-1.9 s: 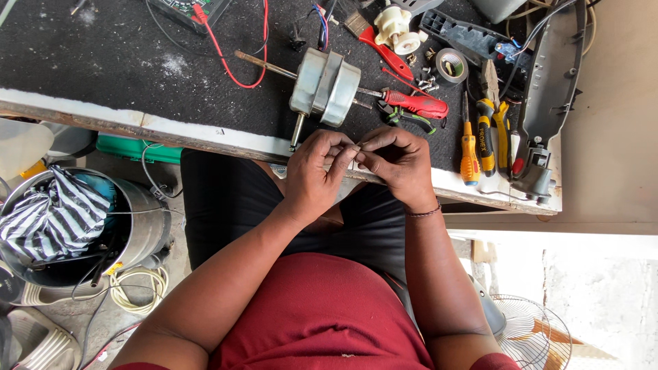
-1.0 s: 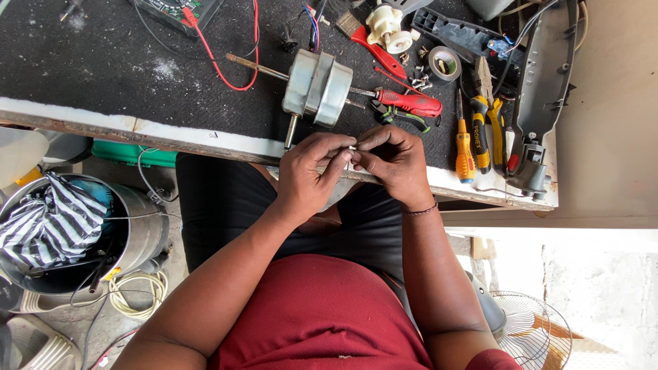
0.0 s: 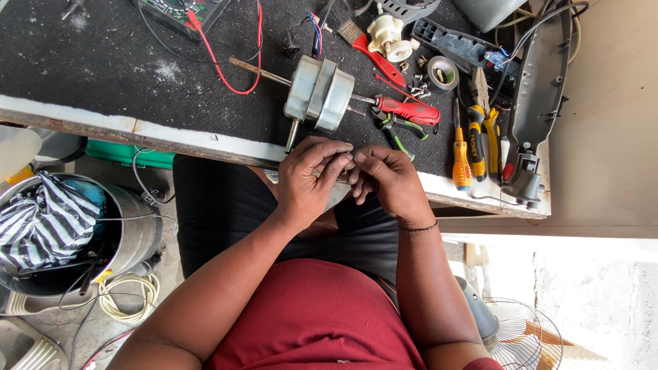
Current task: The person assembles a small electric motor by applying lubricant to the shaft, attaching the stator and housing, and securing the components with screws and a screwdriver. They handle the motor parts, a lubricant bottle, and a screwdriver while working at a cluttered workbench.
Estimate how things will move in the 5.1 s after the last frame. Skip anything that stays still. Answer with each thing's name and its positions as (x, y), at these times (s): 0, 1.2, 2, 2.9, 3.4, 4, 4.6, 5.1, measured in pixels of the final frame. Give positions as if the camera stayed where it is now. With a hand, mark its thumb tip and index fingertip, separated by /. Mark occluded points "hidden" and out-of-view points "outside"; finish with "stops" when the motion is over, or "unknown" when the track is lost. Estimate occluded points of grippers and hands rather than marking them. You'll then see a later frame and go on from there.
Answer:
small metal screw: (351, 155) (353, 161) (324, 118) (324, 116) stops
left hand: (345, 154)/(347, 146) (336, 151)/(340, 153) (306, 100)/(307, 98) (307, 102)/(309, 98) (306, 102)/(307, 97) stops
right hand: (357, 157)/(350, 164) (349, 166)/(359, 156) (329, 124)/(333, 119) (334, 119)/(330, 110) (329, 119)/(329, 112) stops

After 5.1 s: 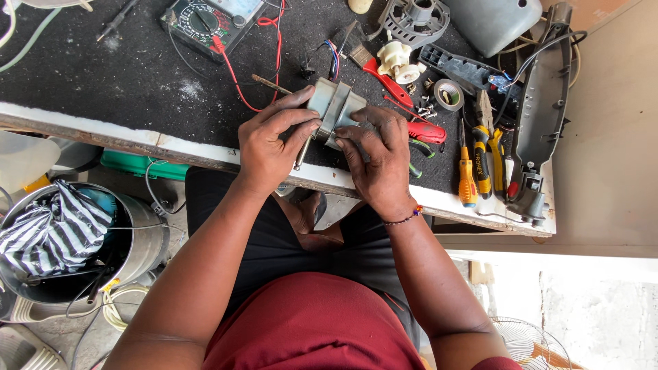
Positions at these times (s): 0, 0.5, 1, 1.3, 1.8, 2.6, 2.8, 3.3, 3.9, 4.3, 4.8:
red-handled screwdriver: (417, 131) (417, 131) (417, 131) (417, 131) (405, 123) (430, 126) (439, 150) (404, 175) (397, 172) (398, 168) (396, 164)
left hand: (321, 120)/(319, 116) (321, 120)/(319, 116) (320, 119)/(320, 115) (317, 118)/(317, 115) (308, 113)/(309, 111) (311, 116)/(314, 114) (318, 121)/(320, 118) (319, 123)/(321, 119) (317, 124)/(321, 121) (317, 124)/(321, 120) (307, 114)/(314, 107)
right hand: (339, 137)/(340, 132) (338, 137)/(338, 130) (336, 137)/(341, 129) (386, 131)/(392, 122) (418, 138)/(410, 121) (446, 143)/(443, 123) (449, 165)/(454, 150) (399, 195)/(411, 178) (392, 188)/(400, 174) (392, 187)/(403, 167) (404, 188)/(422, 173)

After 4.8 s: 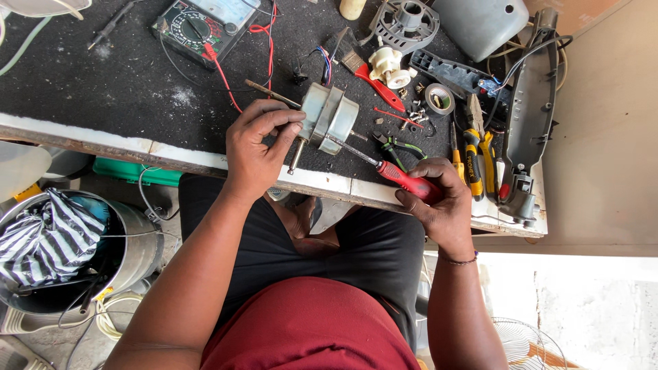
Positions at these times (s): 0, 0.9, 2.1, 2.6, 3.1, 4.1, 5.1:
red-handled screwdriver: (387, 170) (384, 171) (387, 175) (385, 177) (383, 178) (384, 180) (379, 185)
left hand: (299, 121)/(306, 114) (308, 126)/(305, 121) (324, 147)/(303, 128) (350, 162)/(306, 130) (340, 153)/(308, 125) stops
right hand: (396, 192)/(414, 177) (391, 191)/(407, 178) (389, 198)/(407, 184) (390, 198)/(406, 184) (387, 202)/(401, 188) (412, 206)/(422, 189) (422, 202)/(414, 199)

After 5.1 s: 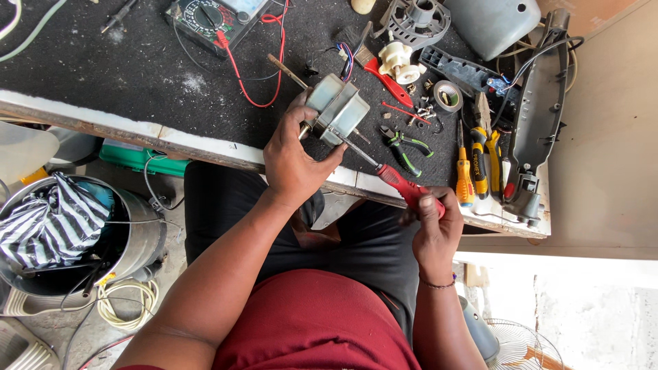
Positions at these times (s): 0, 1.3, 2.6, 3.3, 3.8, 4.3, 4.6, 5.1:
right hand: (427, 195)/(419, 192) (429, 196)/(420, 189) (420, 200)/(427, 189) (427, 196)/(423, 189) (411, 204)/(430, 185) (424, 197)/(419, 197) (423, 198)/(420, 195) (424, 189)/(409, 201)

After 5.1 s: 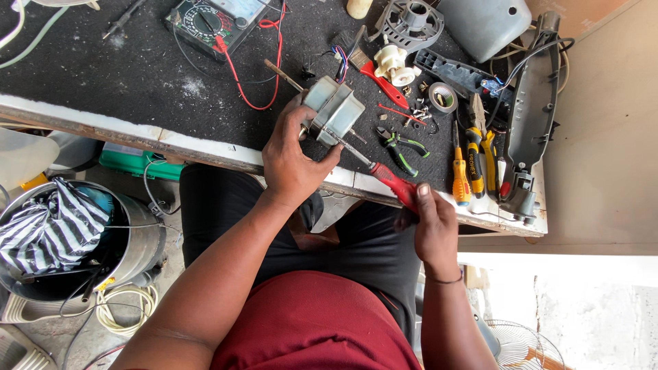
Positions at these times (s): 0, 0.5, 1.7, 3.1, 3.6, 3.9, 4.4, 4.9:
small metal electric motor with wires: (332, 110) (332, 110) (331, 110) (332, 108) (333, 105) (337, 98) (359, 113) (351, 119)
red-handled screwdriver: (379, 171) (382, 168) (379, 172) (418, 148) (400, 142) (420, 142) (415, 108) (407, 102)
left hand: (340, 144)/(313, 115) (340, 143)/(313, 114) (340, 146)/(315, 113) (342, 144)/(311, 102) (347, 135)/(319, 78) (346, 131)/(318, 63) (365, 153)/(336, 76) (350, 164)/(326, 90)
right hand: (420, 189)/(406, 201) (416, 192)/(420, 189) (389, 195)/(393, 174) (415, 171)/(422, 145) (385, 173)/(401, 140) (401, 170)/(413, 134) (374, 142)/(395, 124) (357, 154)/(393, 121)

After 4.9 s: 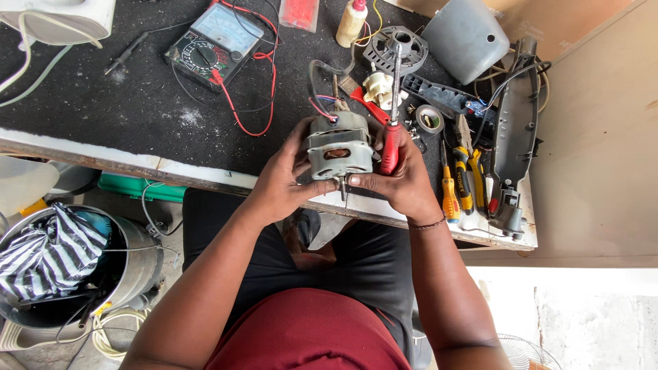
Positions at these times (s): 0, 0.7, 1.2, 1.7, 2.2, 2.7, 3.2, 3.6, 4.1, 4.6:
small metal electric motor with wires: (340, 147) (335, 157) (339, 163) (339, 167) (343, 162) (342, 162) (345, 162) (356, 154) (346, 158) (335, 158)
red-handled screwdriver: (392, 132) (379, 143) (378, 154) (381, 160) (386, 157) (385, 157) (392, 158) (406, 151) (398, 153) (376, 143)
left hand: (340, 190)/(316, 120) (292, 149)/(315, 111) (291, 138)/(310, 117) (323, 110)/(324, 118) (324, 96)/(323, 87) (326, 93)/(320, 80) (321, 100)/(316, 72) (293, 131)/(293, 108) (317, 143)/(324, 133) (331, 195)/(329, 115)
right hand: (346, 180)/(379, 149) (330, 194)/(362, 167) (346, 195)/(361, 137) (338, 200)/(370, 170) (337, 197)/(370, 174) (339, 199)/(371, 176) (348, 197)/(372, 146) (356, 187)/(393, 167) (350, 192)/(386, 169) (332, 191)/(363, 165)

